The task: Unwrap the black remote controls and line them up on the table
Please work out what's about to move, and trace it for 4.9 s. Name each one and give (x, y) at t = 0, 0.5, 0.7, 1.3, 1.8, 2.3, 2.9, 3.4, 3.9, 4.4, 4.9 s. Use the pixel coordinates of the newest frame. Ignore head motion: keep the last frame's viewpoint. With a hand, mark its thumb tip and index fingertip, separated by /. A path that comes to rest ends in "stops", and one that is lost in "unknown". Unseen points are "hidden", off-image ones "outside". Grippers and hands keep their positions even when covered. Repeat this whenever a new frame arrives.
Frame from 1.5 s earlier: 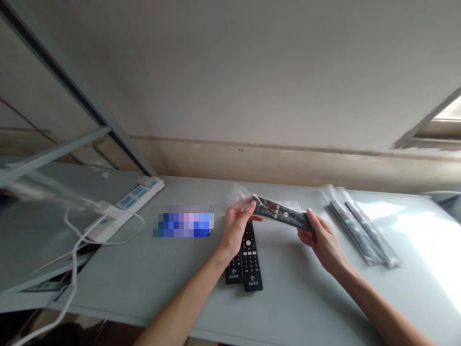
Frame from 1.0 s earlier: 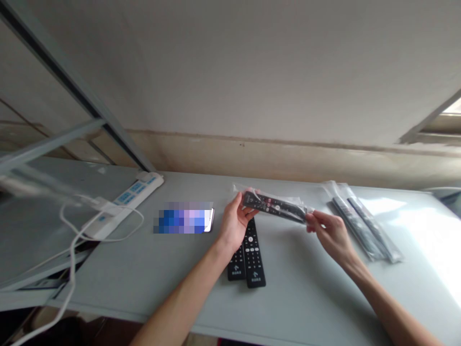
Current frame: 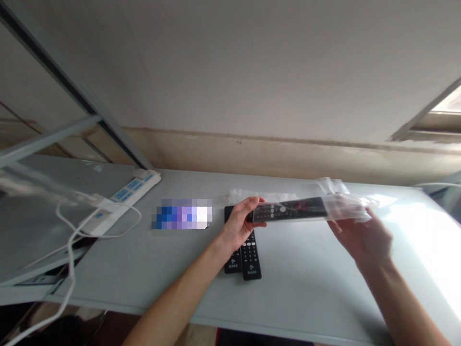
black remote control: (287, 210) (275, 196) (277, 210) (272, 237) (275, 244) (270, 252) (270, 254) (267, 249) stops
clear plastic sleeve: (321, 208) (365, 182) (351, 179) (307, 186) (300, 187) (301, 188) (302, 189) (306, 190) (276, 194) (270, 198) (267, 200)
left hand: (261, 199)/(264, 202) (257, 198)/(257, 194) (272, 218)/(269, 191) (286, 225)/(291, 209) (285, 230)/(289, 209) (272, 228)/(277, 213) (275, 229)/(284, 217) (278, 240)/(272, 242) (273, 231)/(278, 230) (267, 224)/(278, 221) (271, 223)/(274, 208)
right hand: (358, 201)/(349, 206) (398, 194)/(403, 195) (377, 189)/(379, 187) (335, 195)/(331, 196) (327, 199)/(325, 196) (331, 200)/(329, 200) (334, 200)/(329, 201) (337, 204)/(327, 192) (309, 198)/(303, 198) (300, 202)/(299, 204) (295, 205)/(297, 194)

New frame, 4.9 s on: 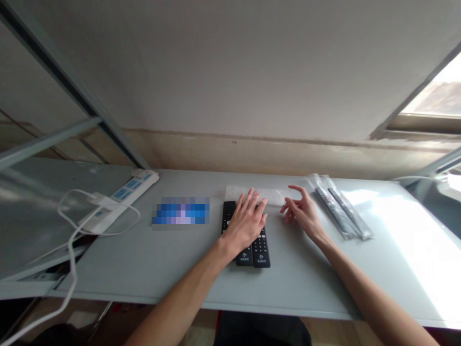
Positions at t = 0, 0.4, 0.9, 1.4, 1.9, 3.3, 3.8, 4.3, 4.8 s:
black remote control: (350, 213) (350, 213) (350, 213) (350, 213) (350, 213) (350, 213) (350, 213) (348, 208) (376, 205)
clear plastic sleeve: (347, 210) (347, 210) (347, 210) (347, 210) (347, 210) (347, 210) (347, 210) (346, 205) (371, 199)
left hand: (265, 215)/(268, 202) (261, 214)/(263, 202) (251, 205)/(254, 194) (250, 207)/(249, 194) (253, 206)/(251, 193) (247, 200)/(247, 186) (235, 191)/(243, 188) (232, 196)/(240, 201) (235, 197)/(244, 199)
right hand: (286, 197)/(288, 189) (285, 198)/(287, 189) (291, 197)/(292, 184) (272, 212)/(267, 199) (276, 209)/(270, 194) (265, 221)/(251, 208) (329, 204)/(333, 188) (340, 212)/(337, 198) (351, 203)/(359, 190)

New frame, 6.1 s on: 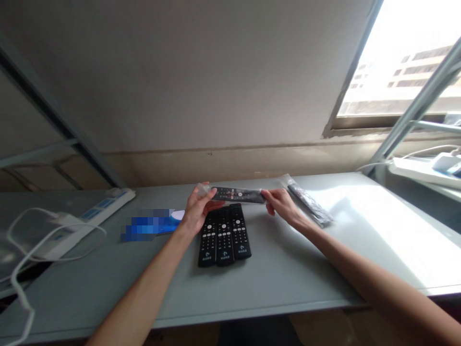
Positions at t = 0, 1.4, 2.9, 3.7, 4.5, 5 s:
black remote control: (238, 195) (207, 178) (249, 197) (255, 225) (255, 232) (255, 232)
clear plastic sleeve: (233, 194) (239, 168) (234, 175) stops
black remote control: (310, 205) (310, 205) (310, 205) (310, 205) (305, 205) (247, 191)
clear plastic sleeve: (306, 201) (306, 201) (306, 201) (306, 201) (301, 198) (238, 185)
left hand: (218, 190)/(209, 183) (196, 182)/(195, 189) (230, 195)/(233, 201) (237, 216)/(228, 223) (240, 221)/(228, 226) (231, 185)/(234, 185)
right hand: (261, 188)/(268, 208) (266, 183)/(275, 178) (269, 181)/(266, 183) (254, 197)/(259, 204) (304, 208)/(306, 197) (253, 203)/(248, 179)

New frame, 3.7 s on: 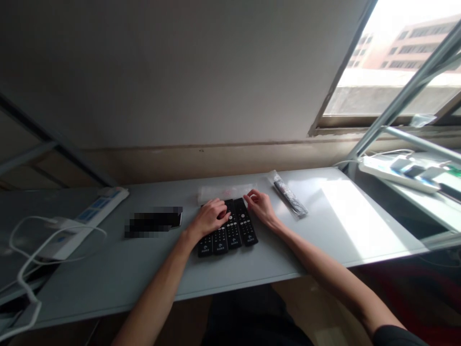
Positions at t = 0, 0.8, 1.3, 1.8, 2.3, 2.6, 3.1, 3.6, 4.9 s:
black remote control: (290, 197) (287, 201) (239, 196) (236, 192) (231, 188) (226, 189) (212, 184) (212, 185) (257, 222)
clear plastic sleeve: (287, 194) (284, 197) (230, 194) (229, 193) (239, 185) (250, 169) (241, 187) (228, 194) (228, 194)
left hand: (230, 213)/(222, 220) (232, 217)/(222, 223) (224, 190)/(226, 187) (222, 192)/(222, 184) (215, 188)/(218, 189) (214, 188)/(214, 193) (218, 192)/(220, 188) (219, 191)/(218, 188) (230, 209)/(220, 223)
right hand: (245, 196)/(248, 202) (286, 203)/(289, 193) (243, 204)/(239, 184) (258, 186)/(257, 201) (258, 178)/(255, 181) (274, 154)/(269, 156) (258, 181)/(261, 179) (248, 190)/(245, 177) (251, 207)/(263, 216)

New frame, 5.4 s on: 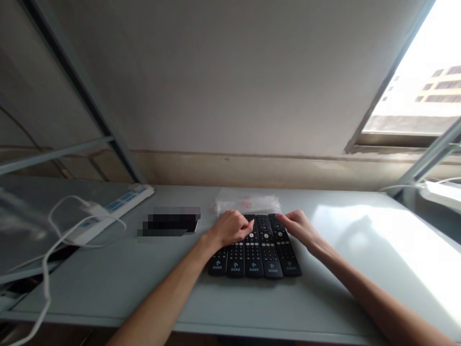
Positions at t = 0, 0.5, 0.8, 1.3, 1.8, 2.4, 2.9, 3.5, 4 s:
left hand: (255, 222)/(242, 238) (252, 223)/(241, 237) (252, 220)/(241, 232) (243, 213)/(252, 200) (235, 207)/(240, 199) (227, 206)/(233, 201) (236, 206)/(232, 194) (226, 206)/(227, 203) (230, 213)/(234, 209)
right hand: (275, 214)/(293, 229) (289, 215)/(279, 210) (292, 215)/(283, 214) (295, 211)/(289, 203) (297, 220)/(286, 204) (294, 213)/(282, 204) (296, 217)/(285, 212) (297, 218)/(289, 214) (293, 222)/(286, 221)

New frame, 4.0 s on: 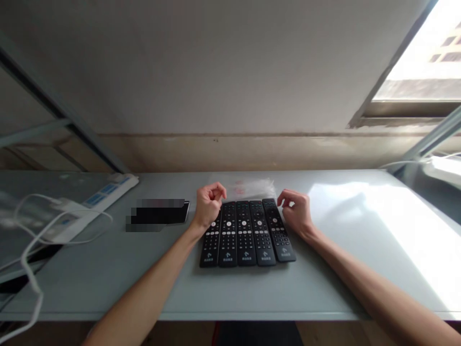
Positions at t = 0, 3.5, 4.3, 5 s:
left hand: (219, 204)/(223, 200) (223, 211)/(221, 211) (215, 190)/(229, 185) (211, 185)/(227, 170)
right hand: (287, 209)/(279, 207) (324, 155)/(314, 145) (274, 192)/(267, 178) (269, 196)/(259, 191)

